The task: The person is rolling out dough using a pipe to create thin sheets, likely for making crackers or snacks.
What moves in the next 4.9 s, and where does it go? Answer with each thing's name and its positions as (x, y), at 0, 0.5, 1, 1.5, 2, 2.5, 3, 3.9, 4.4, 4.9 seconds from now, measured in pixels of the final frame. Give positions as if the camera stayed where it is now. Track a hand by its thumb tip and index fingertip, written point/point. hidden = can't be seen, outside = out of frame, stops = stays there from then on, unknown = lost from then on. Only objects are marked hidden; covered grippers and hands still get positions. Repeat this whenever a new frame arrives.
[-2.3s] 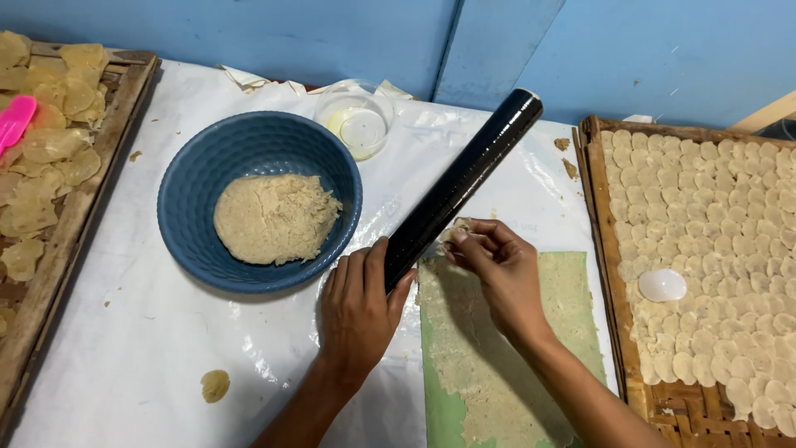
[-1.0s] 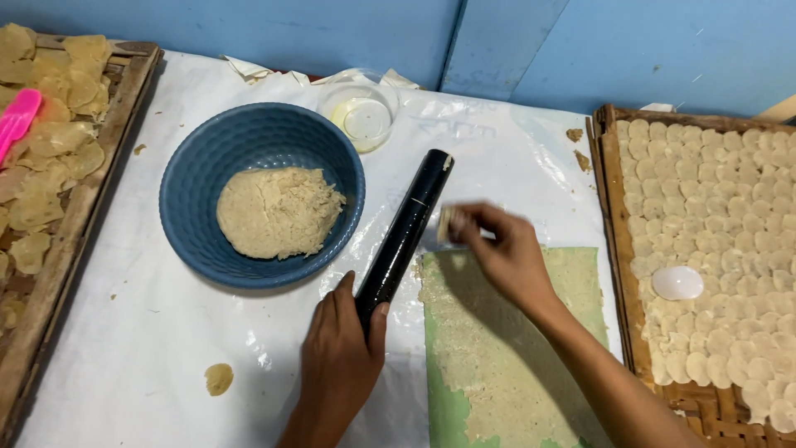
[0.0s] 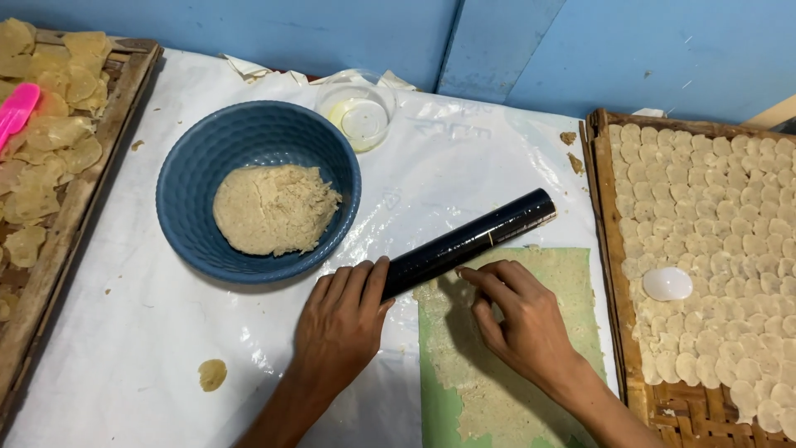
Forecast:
black rolling pipe: (444, 253) (437, 260) (432, 263) (427, 233) (441, 265) (449, 306) (440, 281) (428, 238) (406, 188) (401, 190)
small scrap of dough: (425, 287) (425, 287) (425, 287) (425, 287) (425, 287) (425, 287) (425, 287) (425, 287) (425, 287) (383, 265)
left hand: (389, 298)/(384, 259) (408, 283)/(393, 234) (417, 285)/(386, 229) (388, 262)/(380, 227) (396, 285)/(397, 246) (431, 375)/(411, 317) (433, 325)/(400, 266) (396, 265)/(389, 227) (381, 251)/(373, 232) (372, 253)/(372, 234)
right hand: (482, 294)/(464, 272) (438, 236)/(437, 197) (430, 241)/(438, 201) (435, 158)/(436, 133) (454, 233)/(468, 196) (461, 343)/(481, 278) (453, 279)/(461, 226) (440, 153)/(451, 124) (444, 260)/(437, 244) (403, 305)/(418, 258)

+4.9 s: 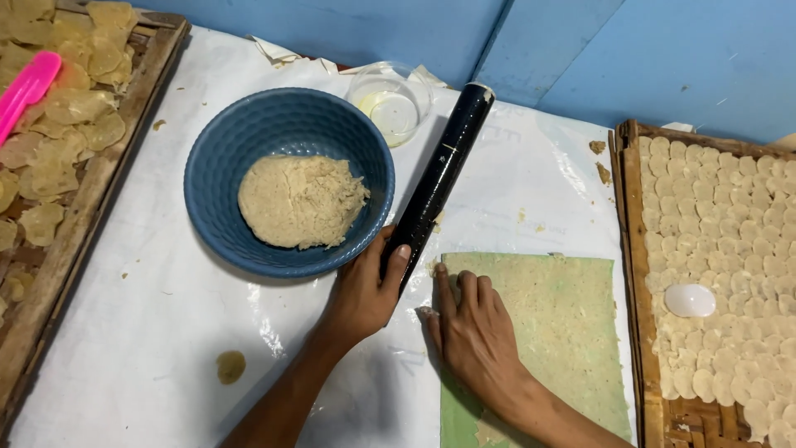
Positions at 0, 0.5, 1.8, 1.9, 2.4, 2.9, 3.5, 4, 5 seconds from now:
black rolling pipe: (434, 189) (433, 187) (430, 190) (430, 189) (430, 194) (431, 192) (433, 193) (432, 194) (495, 256)
small scrap of dough: (433, 268) (427, 285) (465, 240) (464, 258) (454, 274) (456, 276) (454, 278) (453, 276) hidden
left hand: (401, 252)/(399, 232) (400, 251)/(398, 232) (409, 254)/(397, 229) (408, 254)/(396, 228) (408, 256)/(397, 233) (409, 257)/(397, 233) (409, 257)/(397, 232) (409, 257)/(397, 232) (436, 294)/(433, 249)
right hand: (426, 307)/(444, 260) (420, 327)/(436, 284) (478, 261)/(462, 243) (482, 275)/(467, 260) (467, 289)/(459, 275) (469, 284)/(465, 284) (465, 293)/(458, 284) (462, 281)/(464, 273) (497, 280)/(509, 247)

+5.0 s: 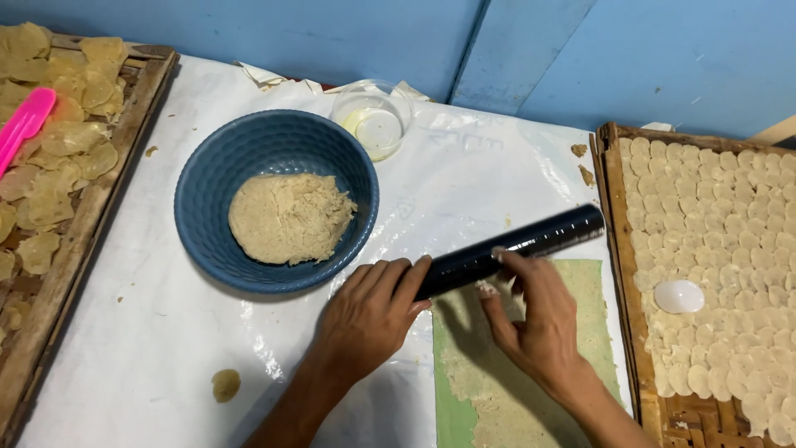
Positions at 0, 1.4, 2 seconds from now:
black rolling pipe: (483, 259) (448, 241) (463, 261)
left hand: (427, 299)/(422, 255) (412, 269)/(406, 231) (431, 287)/(430, 246)
right hand: (487, 282)/(497, 250) (449, 181)/(464, 142) (474, 241)/(490, 197)

